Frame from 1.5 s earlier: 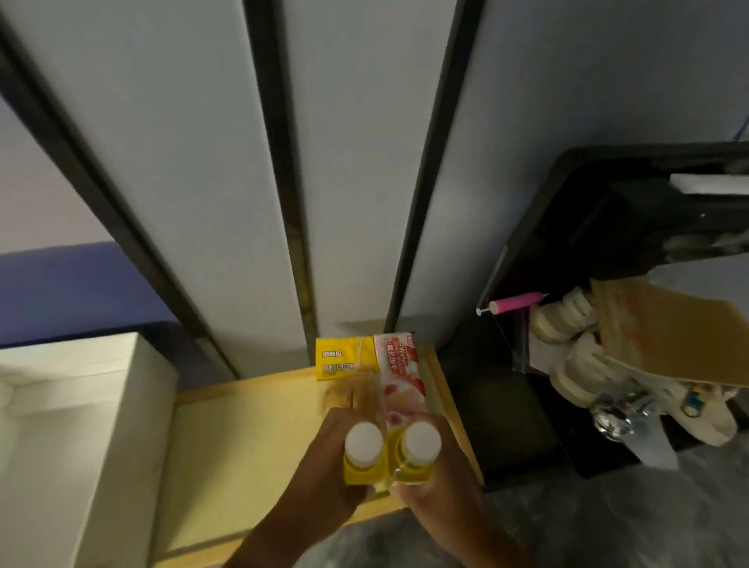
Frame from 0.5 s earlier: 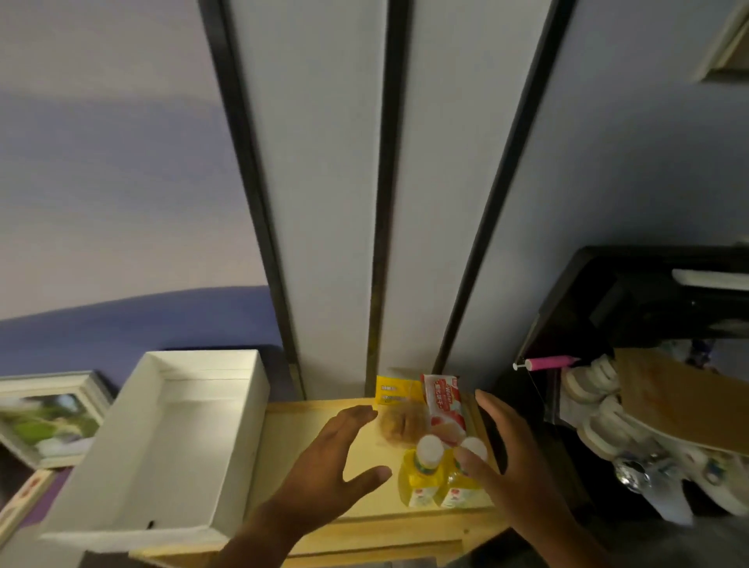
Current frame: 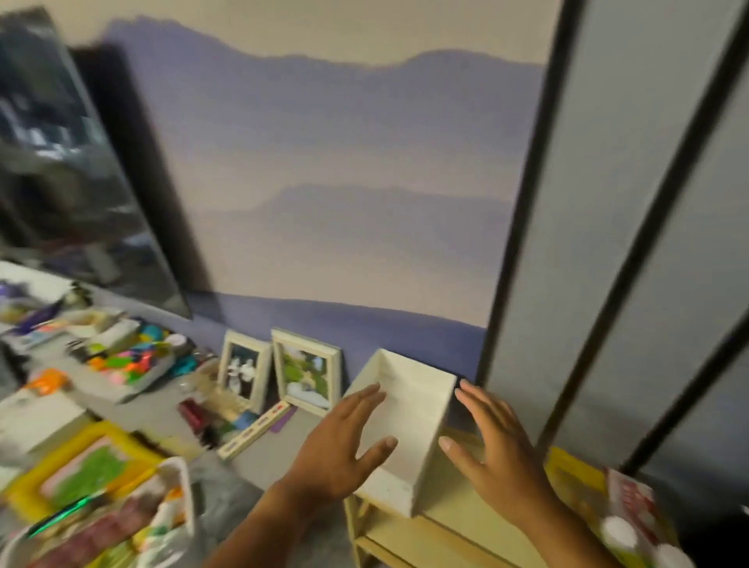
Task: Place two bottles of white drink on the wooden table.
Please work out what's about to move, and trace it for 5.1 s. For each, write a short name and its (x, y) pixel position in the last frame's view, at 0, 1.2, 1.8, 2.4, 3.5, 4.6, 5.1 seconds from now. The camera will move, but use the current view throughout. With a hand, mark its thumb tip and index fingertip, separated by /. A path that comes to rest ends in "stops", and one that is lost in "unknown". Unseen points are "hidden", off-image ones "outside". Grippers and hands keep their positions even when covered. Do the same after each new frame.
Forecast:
small white drink bottle: (158, 527) (158, 527) (158, 527) (155, 533) (241, 448) (497, 462) (501, 464)
small white drink bottle: hidden (166, 543) (166, 543) (163, 516) (229, 456) (512, 461) (529, 444)
left hand: (395, 435)/(385, 386) (4, 505)/(18, 473) (133, 538)/(143, 509) (155, 538)/(162, 498) (208, 471)/(227, 423) (495, 469)/(502, 435) (506, 467)/(513, 440)
right hand: (444, 438)/(456, 392) (62, 520)/(104, 467) (150, 557)/(157, 521) (159, 525)/(173, 501) (217, 468)/(234, 447) (501, 458)/(516, 441) (523, 444)/(528, 436)

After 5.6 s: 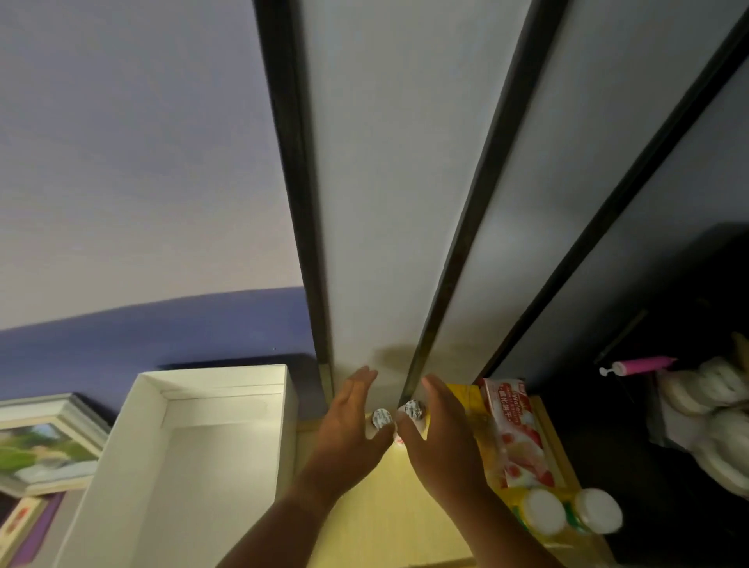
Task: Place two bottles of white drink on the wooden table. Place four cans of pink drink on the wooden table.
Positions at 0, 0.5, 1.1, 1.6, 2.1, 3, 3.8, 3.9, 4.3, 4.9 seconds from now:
left hand: (400, 419)/(377, 366) (199, 440)/(182, 358) unknown
right hand: (399, 409)/(423, 374) (291, 422)/(335, 343) unknown

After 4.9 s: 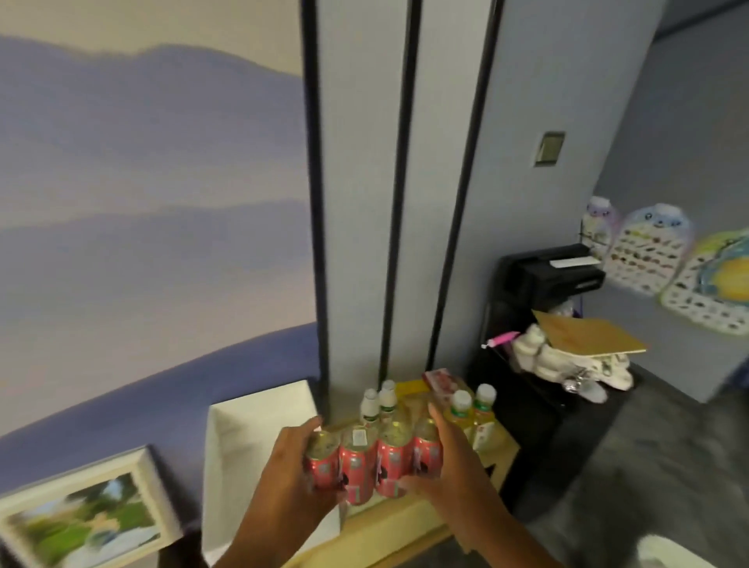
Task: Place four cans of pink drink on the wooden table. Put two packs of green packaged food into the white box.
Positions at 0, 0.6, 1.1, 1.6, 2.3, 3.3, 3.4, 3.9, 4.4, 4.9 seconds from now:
four-pack of pink cans: (374, 459) (389, 436) stops
left hand: (355, 496)/(334, 427) (364, 450)/(359, 420) (373, 478)/(365, 443) (385, 414)/(366, 391) (323, 379)/(291, 364) unknown
right hand: (395, 486)/(425, 402) (408, 447)/(417, 413) (412, 445)/(415, 416) (400, 410)/(404, 393) (388, 357)/(395, 324) unknown

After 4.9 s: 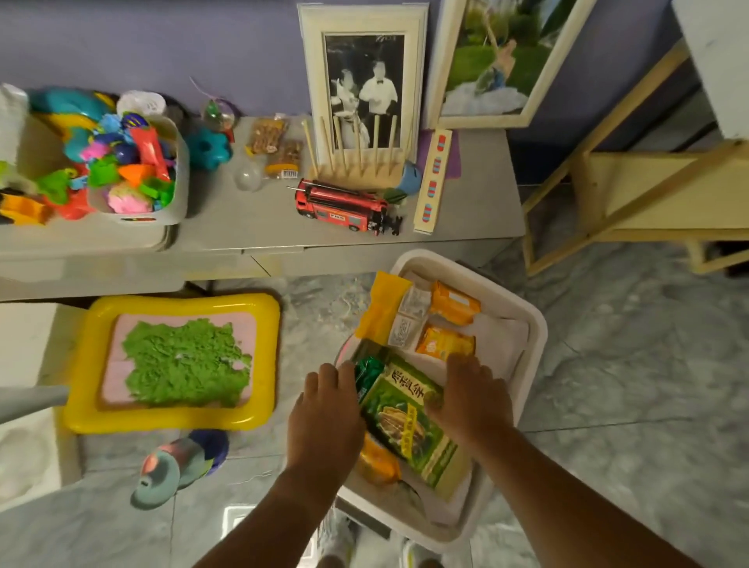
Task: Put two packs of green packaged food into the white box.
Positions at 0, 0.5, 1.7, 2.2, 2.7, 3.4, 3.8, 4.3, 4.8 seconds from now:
dark green cracker packet: (367, 372) (370, 373) (536, 277) hidden hidden outside outside outside outside
green sunflower seed bag: (410, 424) (421, 446) (721, 337) hidden hidden outside outside outside outside
left hand: (353, 414)/(350, 380) (354, 366)/(359, 338) (528, 357)/(584, 165) unknown
right hand: (422, 396)/(450, 363) (404, 418)/(406, 361) (725, 409)/outside unknown

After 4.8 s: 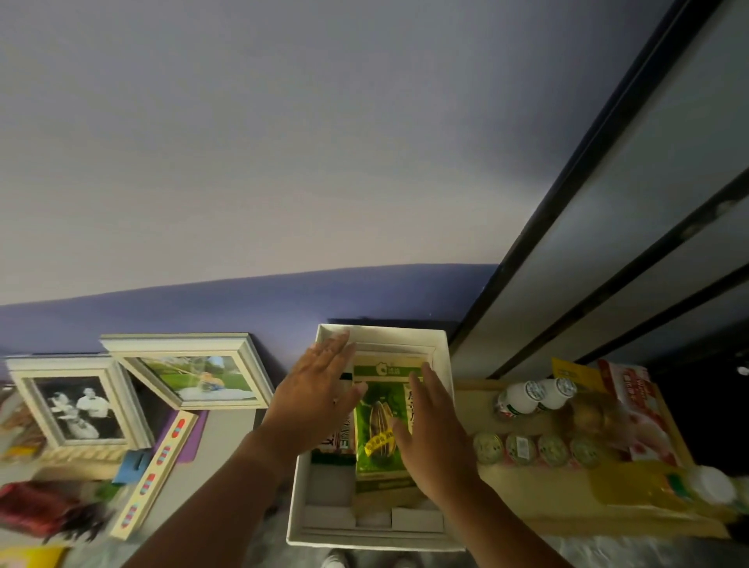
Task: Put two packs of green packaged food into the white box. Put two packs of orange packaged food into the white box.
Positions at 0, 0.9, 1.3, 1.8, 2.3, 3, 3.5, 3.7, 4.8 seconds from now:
left hand: (362, 381)/(353, 335) outside unknown
right hand: (390, 411)/(413, 365) outside/(4, 469) unknown

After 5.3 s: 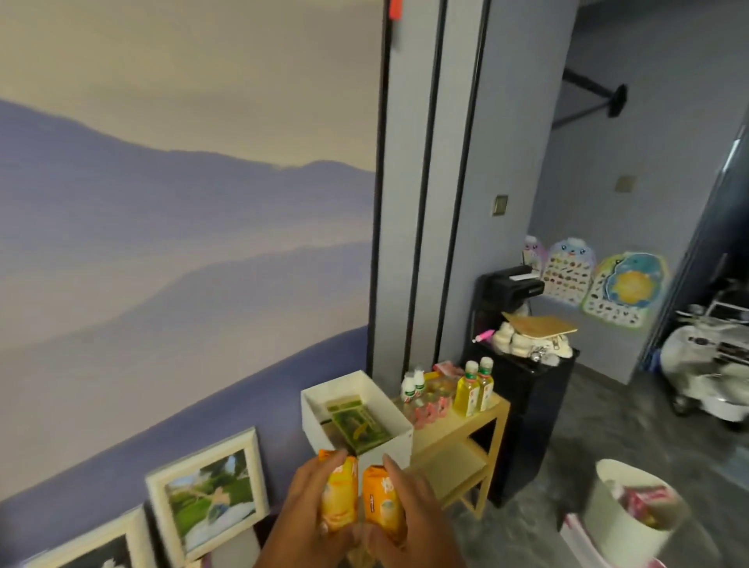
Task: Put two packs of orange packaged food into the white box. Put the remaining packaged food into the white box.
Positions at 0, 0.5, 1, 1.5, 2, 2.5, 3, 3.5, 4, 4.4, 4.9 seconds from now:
yellow-orange snack pack: (338, 491) (383, 412) (344, 397) (337, 401) (338, 408) (338, 408) (338, 408) (338, 408) (338, 408) (338, 408) hidden
orange snack pack: (380, 498) (426, 425) (375, 392) (351, 405) (359, 402) (366, 399) (366, 399) (366, 399) (366, 399) (366, 399) hidden
left hand: (367, 514)/(351, 456) (409, 434)/(383, 385) (365, 403)/(344, 378) (354, 397)/(335, 380) (337, 367)/(319, 357) (275, 418)/(241, 411) outside unknown
right hand: (362, 513)/(385, 445) (427, 426)/(433, 385) (376, 388)/(376, 363) (350, 401)/(352, 382) (347, 369)/(348, 357) (302, 407)/(294, 380) outside outside outside outside outside

